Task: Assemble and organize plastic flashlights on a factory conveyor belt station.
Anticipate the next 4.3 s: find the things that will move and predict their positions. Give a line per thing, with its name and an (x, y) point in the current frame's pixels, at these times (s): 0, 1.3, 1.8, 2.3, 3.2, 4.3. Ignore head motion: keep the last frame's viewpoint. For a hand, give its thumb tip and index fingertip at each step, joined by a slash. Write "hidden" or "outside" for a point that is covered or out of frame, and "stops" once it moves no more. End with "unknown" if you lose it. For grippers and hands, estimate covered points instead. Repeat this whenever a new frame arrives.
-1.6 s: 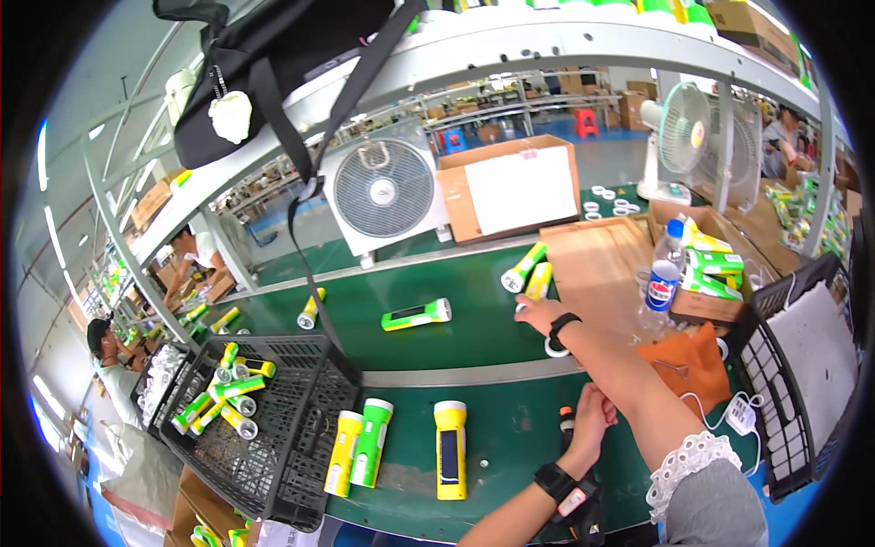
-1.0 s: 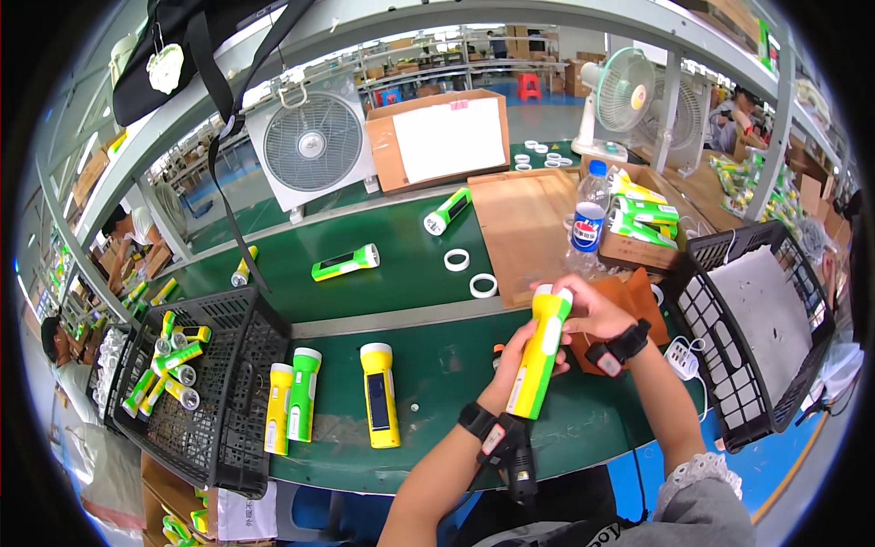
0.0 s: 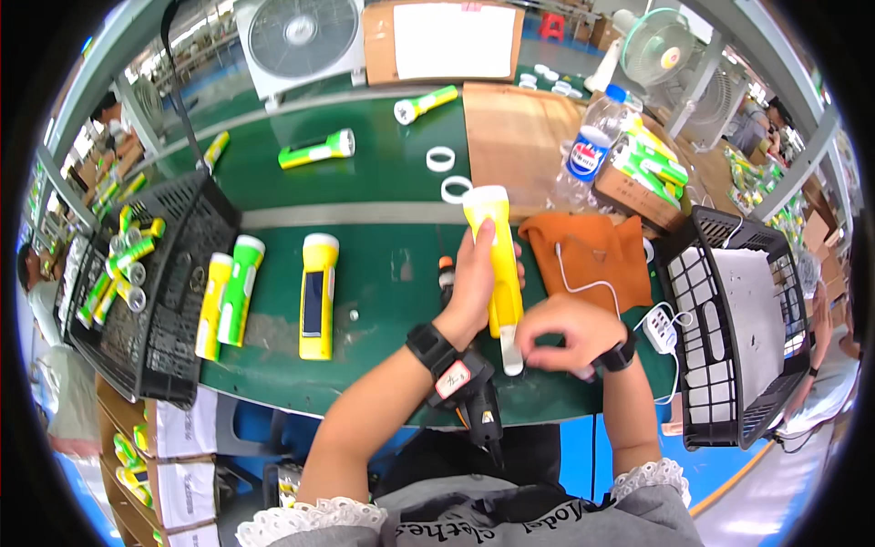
green and yellow flashlight: (496, 263) (519, 267) (523, 269) (520, 269) (522, 239) (694, 300)
white charging cable: (591, 284) (630, 318) (632, 328) (635, 327) (611, 288) (611, 288)
left hand: (486, 220)/(504, 231) (535, 269)/(505, 227) (544, 277)/(530, 255) (528, 249)/(528, 249) (507, 238)/(519, 229) (518, 268)/(528, 261)
right hand: (533, 369)/(532, 352) (546, 251)/(545, 237) (554, 253)/(553, 244) (553, 256)/(549, 249) (518, 288)/(546, 262) (713, 335)/(716, 322)

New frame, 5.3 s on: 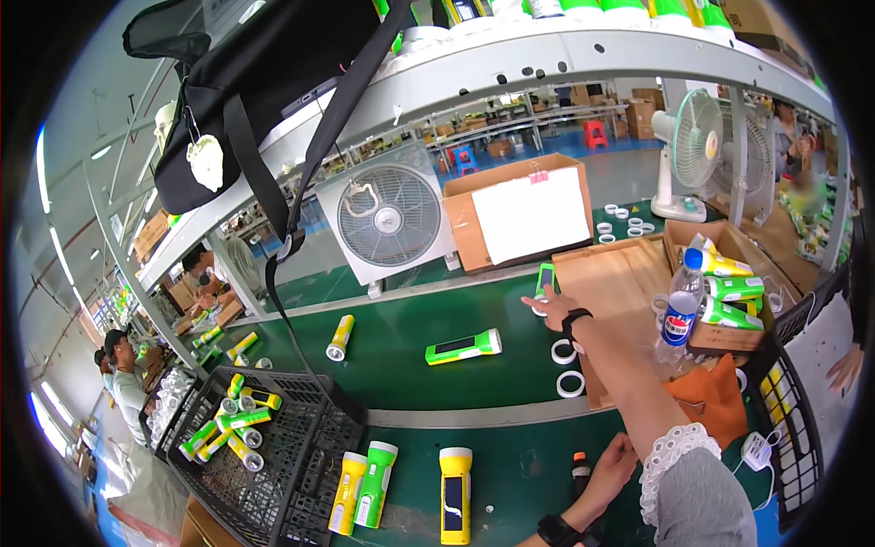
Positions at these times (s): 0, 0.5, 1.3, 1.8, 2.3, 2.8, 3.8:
green and yellow flashlight: (544, 287) (533, 288) (525, 288) (627, 451) (617, 457) (611, 452) (621, 455)
white charging cable: (706, 456) (706, 456) (706, 456) (706, 456) (706, 456) (706, 456) (695, 433)
left hand: (636, 449)/(639, 432) (643, 445)/(634, 450) (643, 449)/(649, 453) (611, 423)/(642, 420) (614, 426)/(618, 430) (603, 415)/(619, 425) (620, 425)/(624, 423)
right hand: (553, 320)/(530, 303) (558, 300)/(536, 286) (527, 297)/(526, 288) (642, 410)/(627, 395) (626, 485)/(628, 469) (627, 511)/(632, 508) (672, 404)/(673, 394)

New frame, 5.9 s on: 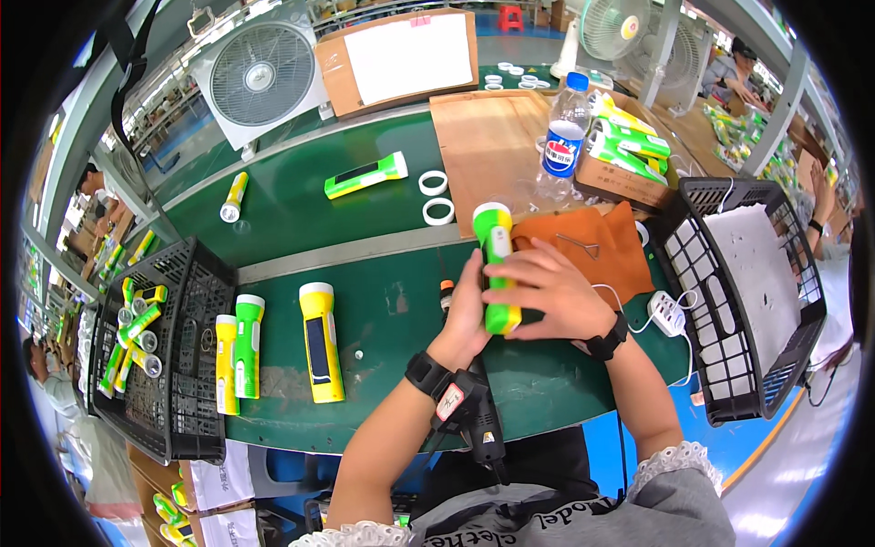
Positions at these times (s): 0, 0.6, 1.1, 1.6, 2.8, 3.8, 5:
green and yellow flashlight: (498, 268) (511, 241) (540, 296) (780, 164) (716, 295) stops
green and yellow flashlight: (366, 175) (366, 175) (366, 175) (366, 175) (359, 174) (487, 297) (480, 285)
left hand: (479, 252)/(509, 250) (522, 276)/(505, 238) (515, 286)/(521, 261) (505, 275)/(510, 273) (505, 268)/(509, 284) (489, 253)/(502, 264) (486, 248)/(496, 249)
right hand: (516, 325)/(493, 298) (522, 281)/(543, 246) (530, 285)/(531, 254) (739, 181)/(765, 175) (407, 188)/(397, 164) (511, 332)/(510, 311) (521, 281)/(523, 240)

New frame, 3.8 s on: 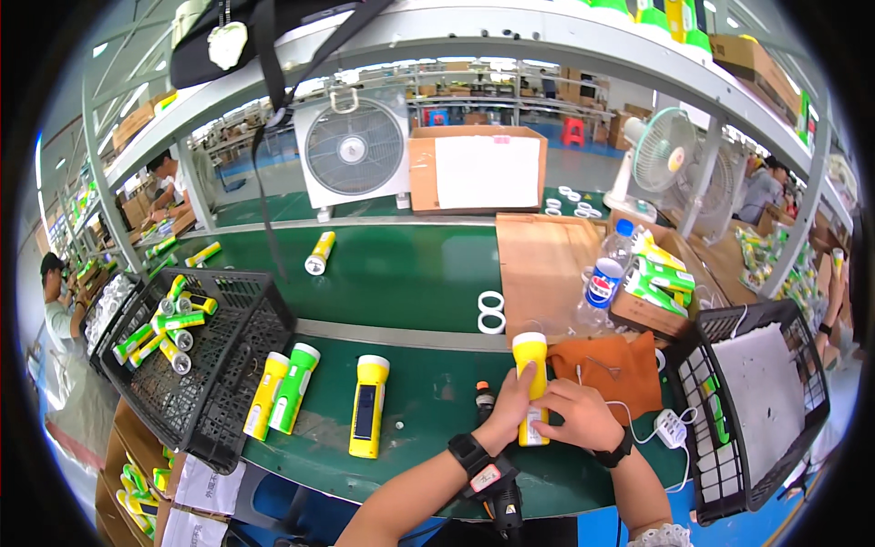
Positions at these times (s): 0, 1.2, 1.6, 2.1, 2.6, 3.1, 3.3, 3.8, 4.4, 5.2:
green and yellow flashlight: (532, 388) (529, 380) (536, 381) (548, 380) (562, 376) (561, 379) (567, 380) (535, 362) (542, 369) (530, 364)
white charging cable: (619, 403) hidden (615, 400) (629, 407) (641, 420) (649, 420) (655, 416) (602, 373) (619, 415) (619, 415)
small metal hex key: (606, 366) (606, 366) (606, 366) (606, 366) hidden hidden hidden hidden (624, 339) hidden
left hand: (530, 361)/(538, 371) (530, 356)/(536, 358) (532, 357)/(538, 363) (543, 368)/(548, 361) (556, 379)/(546, 347) (552, 377)/(545, 355) (555, 377)/(550, 359) (516, 353)/(532, 359) (522, 362)/(549, 350) (532, 378)/(536, 344)
right hand: (536, 426)/(539, 408) (551, 387)/(559, 354) (587, 367)/(584, 356) (565, 374)/(563, 361) (589, 372)/(580, 358) (579, 373)/(578, 365) (591, 370)/(584, 363) (600, 361)/(600, 365) (614, 361)/(615, 359) (513, 427)/(538, 405)

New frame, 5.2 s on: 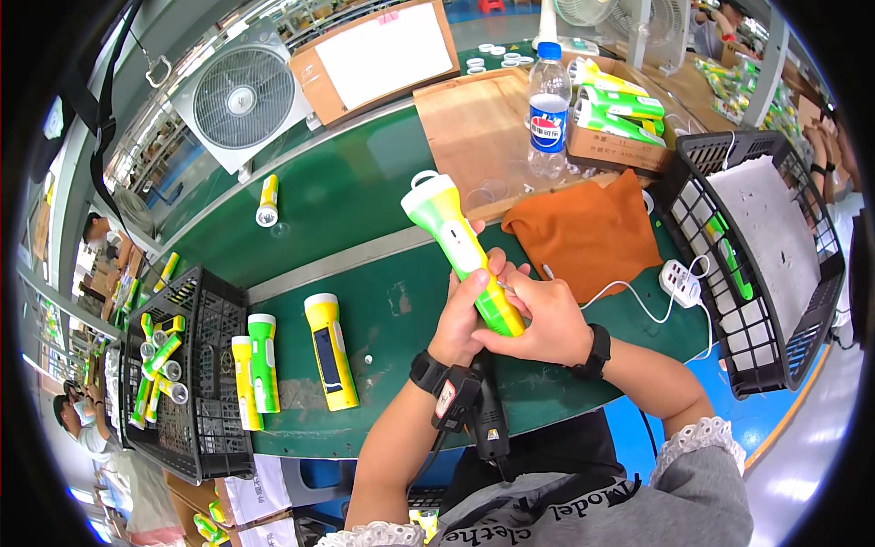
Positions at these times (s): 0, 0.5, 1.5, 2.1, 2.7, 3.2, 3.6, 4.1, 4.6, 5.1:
green and yellow flashlight: (463, 256) (458, 256) (458, 255) (454, 261) (477, 226) (464, 245) (459, 258) (452, 242) (453, 240) (480, 246)
small metal hex key: hidden hidden hidden hidden (524, 230) (536, 252) (546, 272) (517, 247) (518, 289) (541, 274)
left hand: (482, 269)/(480, 222) (484, 267)/(479, 225) (442, 263)/(477, 223) (431, 257)/(479, 228) (474, 247)/(465, 205) (469, 251)/(479, 220) (471, 269)/(484, 221) (465, 248)/(468, 215) (476, 248)/(471, 233) (511, 281)/(505, 252)
right hand: (484, 332)/(506, 297) (482, 322)/(497, 295) (481, 327)/(499, 288) (486, 344)/(511, 313) (530, 249)/(505, 251) (495, 314)/(524, 277) (492, 358)/(499, 297) (502, 304)/(518, 277) (540, 295)/(544, 290) (530, 301)/(534, 301)

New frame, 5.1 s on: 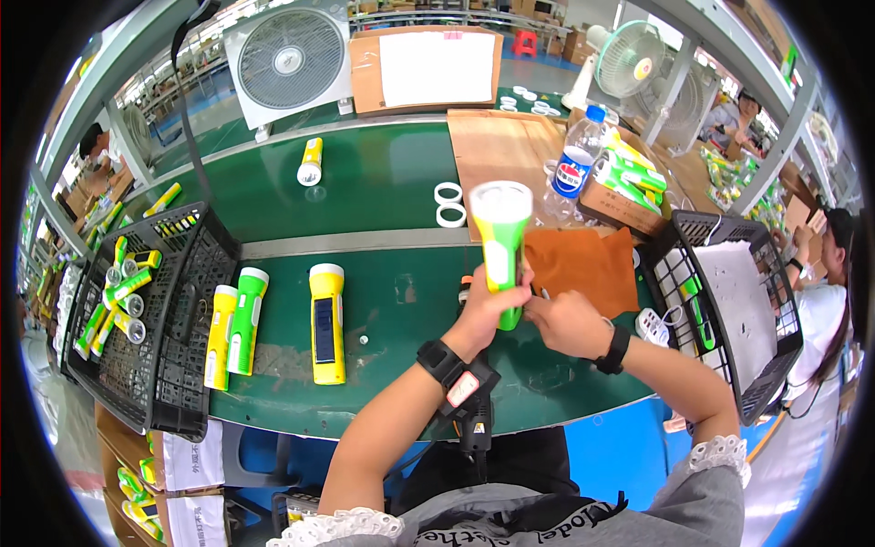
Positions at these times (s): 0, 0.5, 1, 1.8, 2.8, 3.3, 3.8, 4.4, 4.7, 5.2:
green and yellow flashlight: (503, 256) (498, 252) (519, 243) (476, 249) (480, 249) (752, 269) hidden hidden hidden hidden
green and yellow flashlight: (312, 161) (312, 161) (312, 161) (312, 161) (312, 161) (312, 161) (312, 161) (312, 161) (339, 133) (366, 138)
left hand: (525, 291)/(522, 266) (532, 286)/(524, 261) (533, 286)/(510, 247) (462, 238)/(496, 223) (459, 235)/(501, 232) (526, 266)/(537, 268) (538, 270)/(544, 275) (552, 333)/(565, 323) (549, 320)/(556, 305) (551, 320)/(557, 307)
right hand: (529, 316)/(533, 316) (544, 307)/(542, 303) (549, 305)/(561, 312) (528, 268)/(535, 281) (482, 314)/(519, 278) (742, 286)/(755, 273) (724, 204)/(732, 221) (339, 199)/(326, 169) (351, 172)/(353, 156) (383, 171)/(374, 168)

